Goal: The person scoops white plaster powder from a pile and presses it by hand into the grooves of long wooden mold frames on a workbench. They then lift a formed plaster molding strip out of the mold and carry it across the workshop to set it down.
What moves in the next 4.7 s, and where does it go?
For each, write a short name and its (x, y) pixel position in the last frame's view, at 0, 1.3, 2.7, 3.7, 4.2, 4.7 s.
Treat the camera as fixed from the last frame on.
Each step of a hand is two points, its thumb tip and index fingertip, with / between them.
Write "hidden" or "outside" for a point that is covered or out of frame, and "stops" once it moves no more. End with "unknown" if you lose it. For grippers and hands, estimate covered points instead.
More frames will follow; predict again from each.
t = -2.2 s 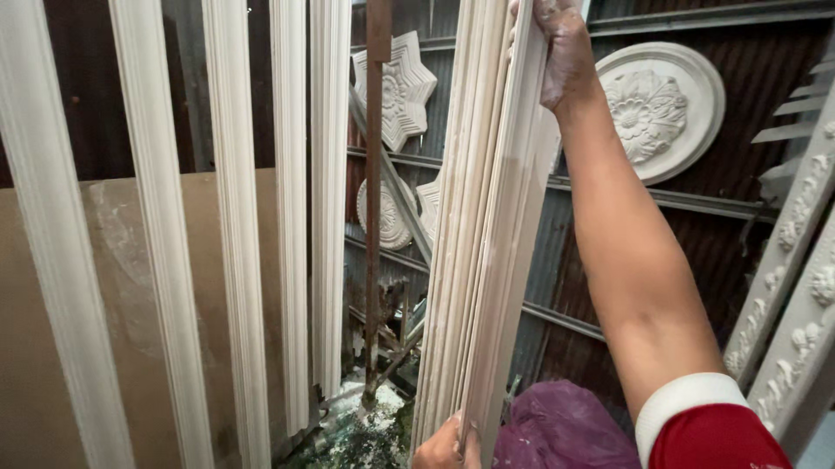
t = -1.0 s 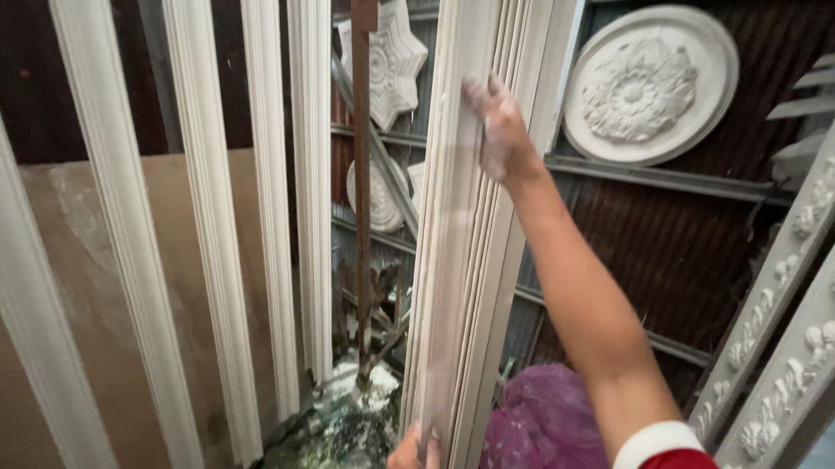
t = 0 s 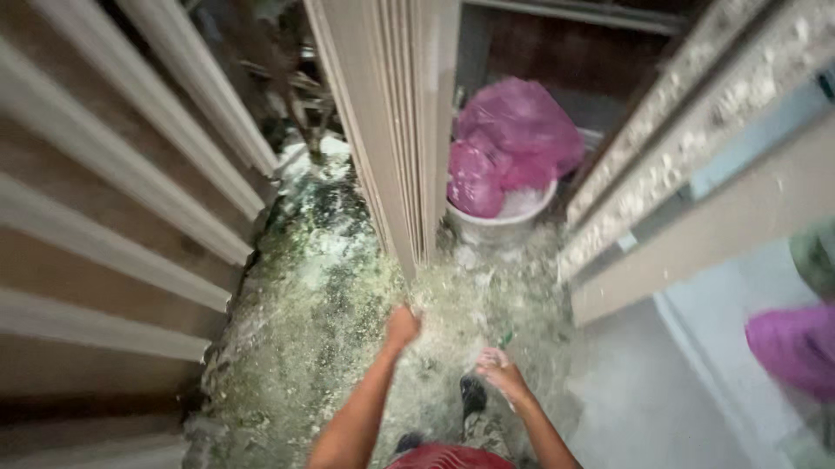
left hand: (427, 304)/(410, 300) outside outside outside outside outside
right hand: (475, 360)/(479, 344) outside outside outside outside outside

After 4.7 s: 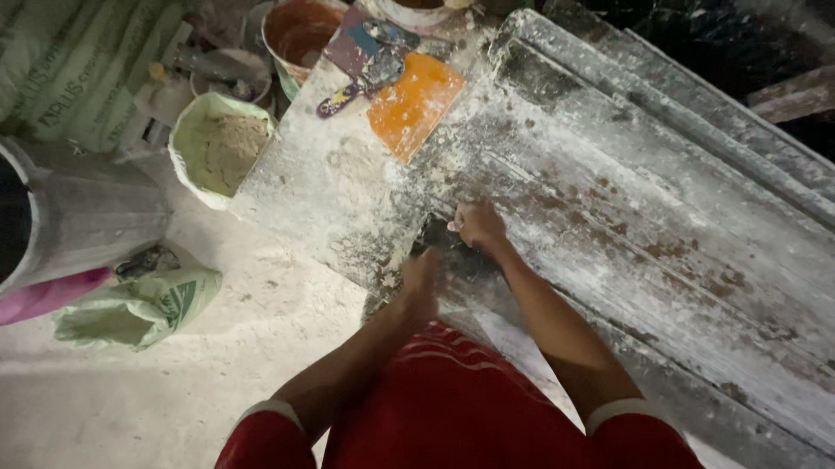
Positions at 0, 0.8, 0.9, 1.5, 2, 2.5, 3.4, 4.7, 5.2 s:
left hand: (439, 255)/(436, 256) (413, 267)/(401, 267) (409, 267)/(402, 266) (413, 257)/(402, 259) (415, 266)/(402, 266) (409, 258)/(399, 257) (436, 272)/(438, 254) (411, 260)/(400, 253) (415, 265)/(403, 255)
right hand: (448, 225)/(461, 224) (436, 220)/(448, 221) (436, 222)/(449, 221) (439, 227)/(451, 218) (434, 232)/(447, 218) (434, 235)/(449, 219) (442, 218)/(461, 214) (430, 223)/(440, 212) (430, 231)/(441, 215)

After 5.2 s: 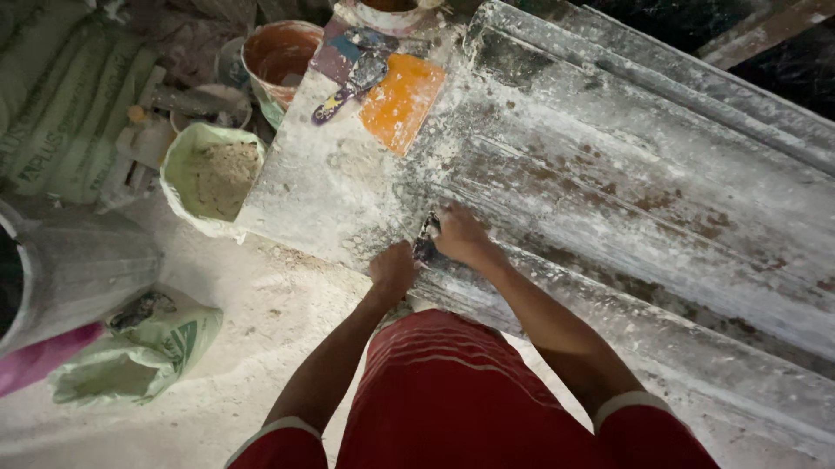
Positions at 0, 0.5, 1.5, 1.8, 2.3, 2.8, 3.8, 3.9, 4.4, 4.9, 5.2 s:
long narrow plaster-crusted mold: (678, 354) (678, 354) (678, 354) (678, 354) (678, 354) (678, 354) outside outside outside outside outside
left hand: (418, 266)/(405, 258) (410, 270)/(395, 263) (783, 460)/(793, 452) outside outside outside outside outside outside outside outside
right hand: (430, 228)/(437, 212) (446, 238)/(459, 212) outside outside outside outside outside outside outside outside outside

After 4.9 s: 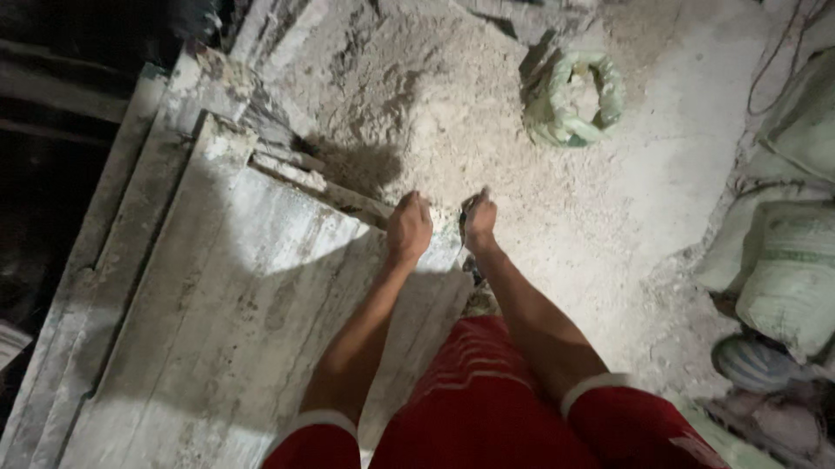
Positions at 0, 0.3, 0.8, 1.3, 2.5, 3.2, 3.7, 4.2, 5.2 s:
long narrow plaster-crusted mold: (411, 313) (417, 302) (417, 297) (425, 300) (418, 284) (421, 301) (421, 304) (416, 283) (427, 286)
left hand: (427, 192)/(422, 193) (440, 198)/(418, 181) (436, 199)/(417, 187) (441, 197)/(419, 185) (448, 196)/(438, 184) (429, 214)/(418, 209) (431, 212)/(423, 213) (415, 202)/(411, 202) (429, 201)/(426, 201)
right hand: (490, 174)/(462, 201) (501, 179)/(479, 187) (483, 198)/(457, 222) (478, 194)/(456, 220) (476, 188)/(462, 209) (466, 199)/(454, 221) (465, 199)/(459, 222) (449, 223)/(440, 226) (465, 211)/(458, 219)

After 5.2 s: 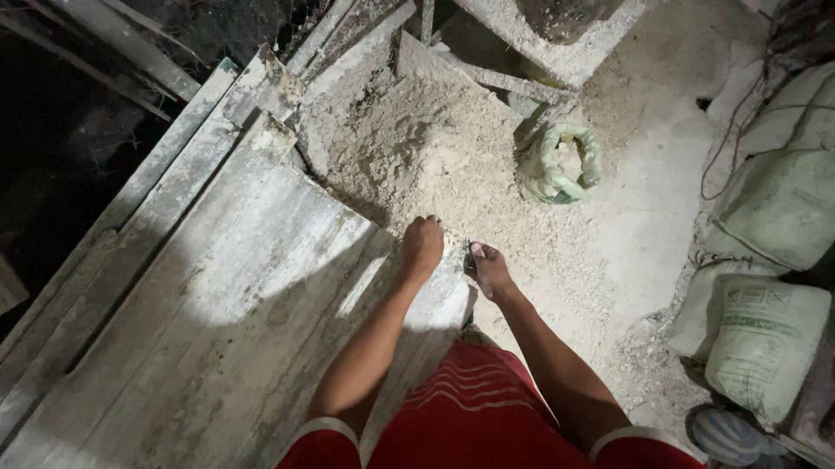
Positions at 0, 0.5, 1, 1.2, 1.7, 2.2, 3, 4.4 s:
long narrow plaster-crusted mold: (412, 326) (408, 328) (404, 311) (402, 308) (412, 319) (415, 321) (413, 326) (413, 305)
left hand: (439, 222)/(436, 223) (438, 223)/(432, 226) (422, 222)/(419, 222) (423, 222)/(418, 222) (436, 223)/(432, 218) (440, 229)/(431, 224) (446, 238)/(430, 220) (446, 237)/(425, 209)

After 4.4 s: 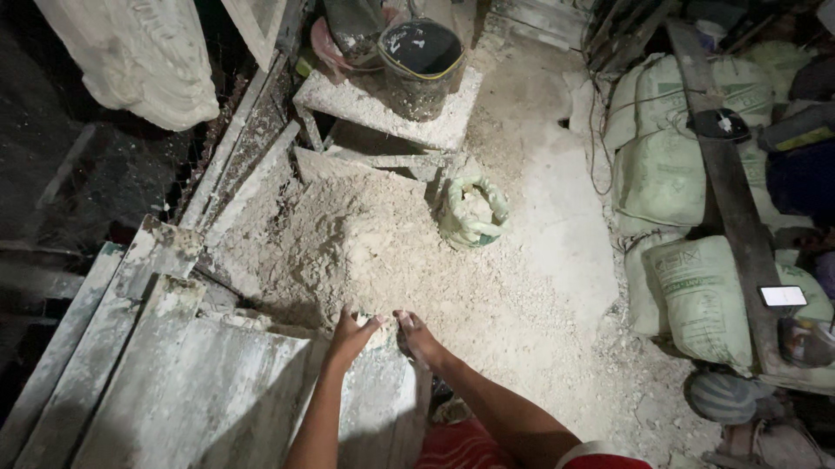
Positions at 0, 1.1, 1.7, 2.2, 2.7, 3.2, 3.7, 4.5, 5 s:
long narrow plaster-crusted mold: (374, 397) (383, 405) (371, 409) (379, 410) (381, 415) (375, 416) (365, 421) (384, 424) (389, 426)
left hand: (382, 318)/(355, 298) (377, 323)/(354, 314) (345, 309)/(339, 304) (371, 323)/(360, 325) (380, 329)/(362, 324) (364, 325)/(354, 317) (367, 320)/(349, 306) (369, 323)/(361, 321) (379, 329)/(361, 318)
right hand: (399, 310)/(390, 313) (391, 326)/(396, 340) (391, 325)/(394, 335) (388, 328)/(399, 339) (387, 327)/(404, 347) (395, 335)/(388, 336) (385, 333)/(376, 330) (403, 326)/(400, 334) (404, 327)/(401, 335)

